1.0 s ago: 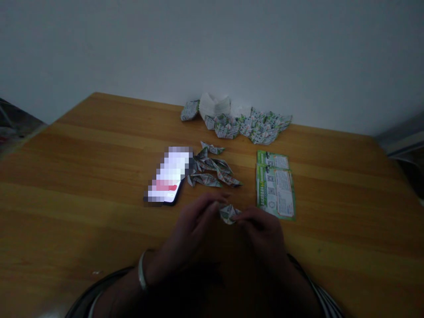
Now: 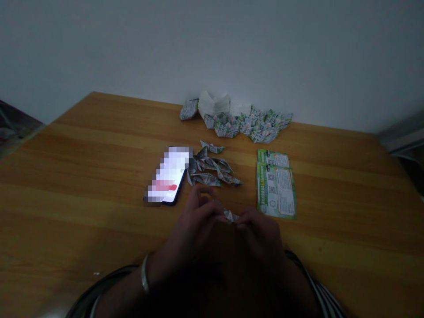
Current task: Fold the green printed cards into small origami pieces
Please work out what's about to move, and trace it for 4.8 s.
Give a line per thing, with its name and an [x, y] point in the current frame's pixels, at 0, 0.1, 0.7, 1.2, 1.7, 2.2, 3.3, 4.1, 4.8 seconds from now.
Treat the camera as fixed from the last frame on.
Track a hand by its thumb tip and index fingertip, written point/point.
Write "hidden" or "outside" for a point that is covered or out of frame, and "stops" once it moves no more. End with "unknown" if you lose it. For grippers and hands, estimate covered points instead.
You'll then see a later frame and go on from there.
small folded paper boat: [229, 216] [230, 216] [231, 217] [232, 217] [231, 219] [229, 198] [228, 189] stops
green printed card: [277, 192] [277, 192] [277, 192] [277, 192] [277, 192] [277, 192] [277, 192] [278, 186] outside
left hand: [220, 213]/[222, 218] [223, 216]/[225, 218] [226, 224]/[231, 228] [232, 220]/[222, 225] [234, 215]/[219, 203] [214, 198]/[210, 185] [228, 210]/[221, 194] [232, 225]/[234, 210] unknown
right hand: [240, 224]/[237, 232] [236, 225]/[238, 230] [243, 221]/[237, 226] [243, 213]/[245, 215] [233, 217]/[236, 201] [255, 209]/[256, 192] [267, 204]/[268, 182] [277, 208]/[267, 183] outside

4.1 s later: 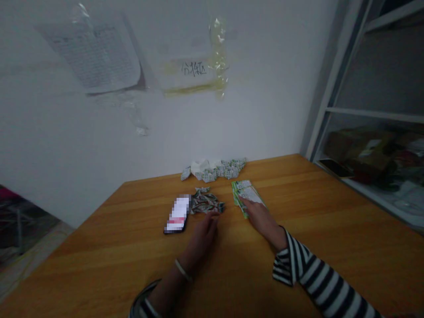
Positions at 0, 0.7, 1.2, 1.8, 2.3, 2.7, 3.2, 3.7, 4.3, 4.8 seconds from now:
green printed card: [250, 200] [216, 267] outside [240, 316] outside outside outside outside outside outside
left hand: [218, 221]/[221, 217] [205, 306]/[209, 268] outside/[217, 300] outside/[205, 295] outside outside outside outside outside outside
right hand: [250, 211]/[239, 198] [244, 300]/[239, 271] outside outside outside outside outside outside outside outside

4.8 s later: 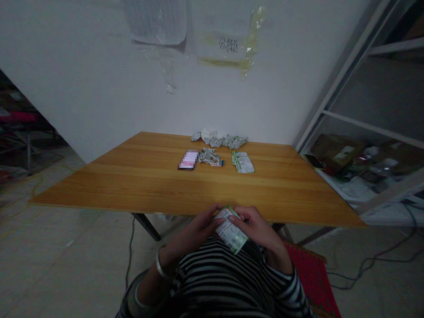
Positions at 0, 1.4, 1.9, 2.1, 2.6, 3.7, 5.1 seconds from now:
green printed card: [231, 230] [225, 201] [228, 199] [226, 199] [226, 198] [231, 212] [217, 210]
left hand: [223, 222]/[227, 210] [221, 206]/[222, 208] [225, 223]/[224, 203] [215, 207]/[219, 206] [215, 203]/[213, 204] [222, 209]/[219, 199] [215, 201]/[215, 200]
right hand: [230, 217]/[234, 229] [244, 197]/[241, 183] [234, 208]/[231, 204] [233, 208]/[231, 207] [229, 202]/[239, 217] [226, 213]/[225, 213] [221, 206]/[218, 211]

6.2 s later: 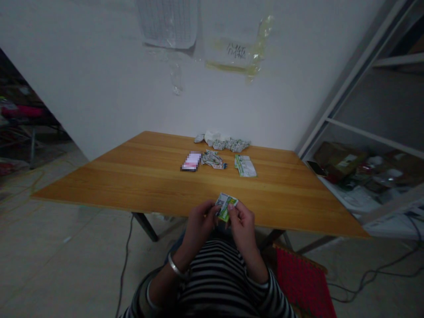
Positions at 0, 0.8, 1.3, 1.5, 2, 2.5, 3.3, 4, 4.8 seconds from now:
green printed card: [225, 208] [217, 220] [217, 223] [219, 222] [219, 210] [219, 203] [218, 203] stops
left hand: [219, 205]/[221, 214] [216, 204]/[217, 199] [218, 209]/[220, 201] [219, 208]/[221, 201] [221, 207]/[221, 207] [221, 207]/[221, 206] stops
right hand: [230, 205]/[228, 216] [221, 227]/[217, 213] [221, 229]/[217, 222] [223, 216]/[223, 223] [224, 210]/[226, 209] [229, 207]/[229, 208] [230, 206]/[224, 207] [227, 210]/[222, 214] [227, 211]/[227, 223]

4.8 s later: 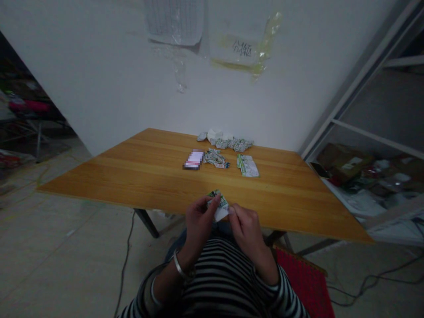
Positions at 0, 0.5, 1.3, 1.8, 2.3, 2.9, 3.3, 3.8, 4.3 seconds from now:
green printed card: [219, 205] [225, 208] [225, 209] [224, 209] [224, 209] [220, 218] [222, 215] [226, 213] [227, 204]
left hand: [221, 197]/[221, 205] [226, 202]/[226, 208] [227, 202]/[227, 212] [226, 201]/[225, 211] [227, 202]/[225, 211] [228, 207]/[227, 196] [226, 202]/[224, 195] [224, 201]/[220, 186] [227, 201]/[229, 205]
right hand: [230, 210]/[230, 223] [233, 206]/[232, 224] [234, 216]/[231, 231] [233, 212]/[227, 230] [231, 212]/[230, 232] [229, 219]/[233, 241] [230, 210]/[232, 232] [228, 211]/[232, 226] [218, 227]/[217, 221]

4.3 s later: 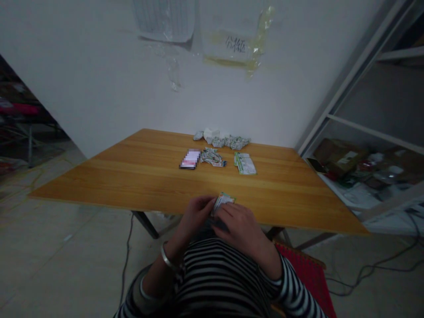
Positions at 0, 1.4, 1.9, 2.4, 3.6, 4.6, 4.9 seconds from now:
left hand: [223, 199]/[225, 204] [224, 203]/[227, 195] [219, 198]/[218, 190] [218, 197]/[216, 189] [218, 197]/[217, 193] [223, 205]/[226, 200] [219, 206]/[224, 204]
right hand: [215, 226]/[214, 220] [227, 200]/[225, 202] [228, 196]/[232, 205] [225, 196]/[226, 185] [222, 208]/[221, 188] [230, 203]/[227, 202] [232, 207]/[230, 208]

